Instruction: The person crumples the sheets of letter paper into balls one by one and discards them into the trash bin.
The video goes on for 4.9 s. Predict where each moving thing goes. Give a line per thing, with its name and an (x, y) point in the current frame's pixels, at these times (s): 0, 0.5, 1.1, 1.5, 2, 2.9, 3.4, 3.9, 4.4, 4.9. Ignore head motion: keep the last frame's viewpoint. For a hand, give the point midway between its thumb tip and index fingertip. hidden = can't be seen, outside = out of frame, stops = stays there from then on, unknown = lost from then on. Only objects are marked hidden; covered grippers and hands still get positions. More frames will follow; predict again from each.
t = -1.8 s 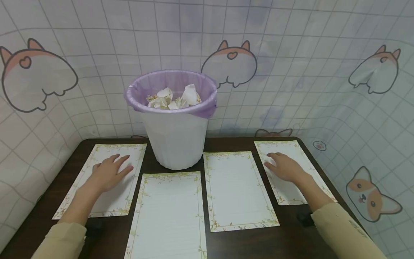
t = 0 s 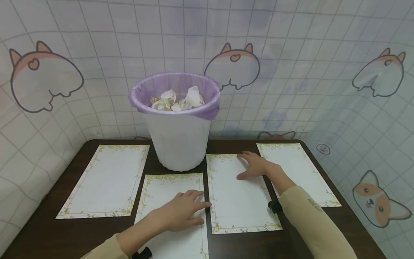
white letter paper with floral border: (240, 191) (240, 191) (240, 191) (240, 191) (240, 191) (244, 197) (247, 197) (242, 191) (233, 187) (224, 194)
left hand: (207, 209) (210, 219) stops
right hand: (236, 164) (236, 163) (236, 161) (236, 161) (236, 160) (252, 157) (261, 161) (263, 159) (262, 163) (254, 174)

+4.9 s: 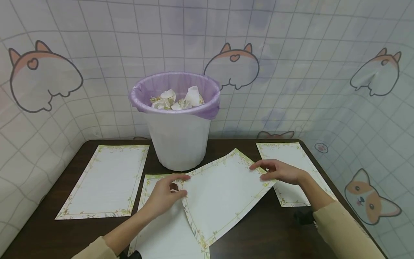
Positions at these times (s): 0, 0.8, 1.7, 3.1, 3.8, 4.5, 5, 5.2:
white letter paper with floral border: (224, 193) (220, 187) (218, 186) (214, 190) (214, 192) (211, 191) stops
left hand: (189, 183) (181, 177) (178, 182) (183, 184) (192, 184) (192, 183) (190, 179) (189, 173)
right hand: (254, 173) (247, 170) (251, 170) (238, 168) (222, 173) (219, 176) stops

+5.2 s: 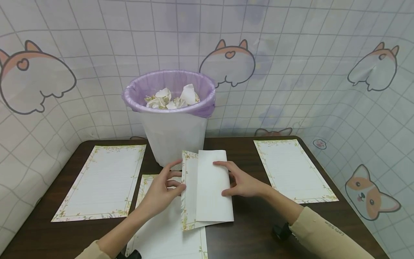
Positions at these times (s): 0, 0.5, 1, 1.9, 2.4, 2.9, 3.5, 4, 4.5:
white letter paper with floral border: (208, 189) (210, 188) (211, 188) (207, 187) (206, 184) (205, 185) (208, 182) (210, 177) (212, 174)
left hand: (185, 172) (194, 176) (197, 174) (198, 174) (196, 173) (198, 175) (200, 175) (201, 175) (199, 171)
right hand: (216, 176) (215, 174) (214, 174) (219, 167) (217, 179) (214, 181) (213, 179) (215, 178) (216, 176)

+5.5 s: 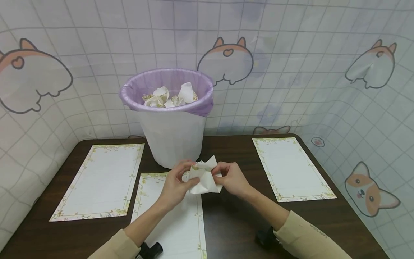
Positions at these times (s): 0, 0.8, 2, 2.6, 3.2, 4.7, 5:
white letter paper with floral border: (204, 176) (206, 171) (199, 165) (203, 168) (205, 165) (200, 170) (200, 170)
right hand: (209, 175) (212, 170) (209, 165) (206, 168) (211, 167) (203, 165) (205, 168)

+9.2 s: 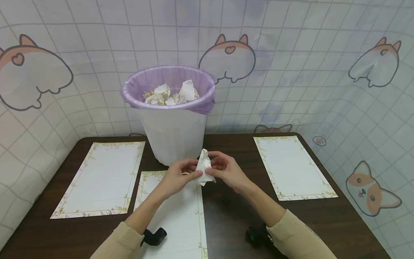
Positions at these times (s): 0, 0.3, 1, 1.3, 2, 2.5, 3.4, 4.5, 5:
white letter paper with floral border: (204, 168) (205, 170) (204, 172) (205, 172) (203, 173) (200, 171) (202, 172) (202, 163) (201, 158)
left hand: (202, 168) (203, 168) (203, 169) (203, 166) (203, 166) (199, 165) (200, 164) (200, 160) (198, 155)
right hand: (205, 162) (204, 163) (207, 169) (207, 167) (203, 165) (207, 162) (203, 168) (202, 160) (203, 153)

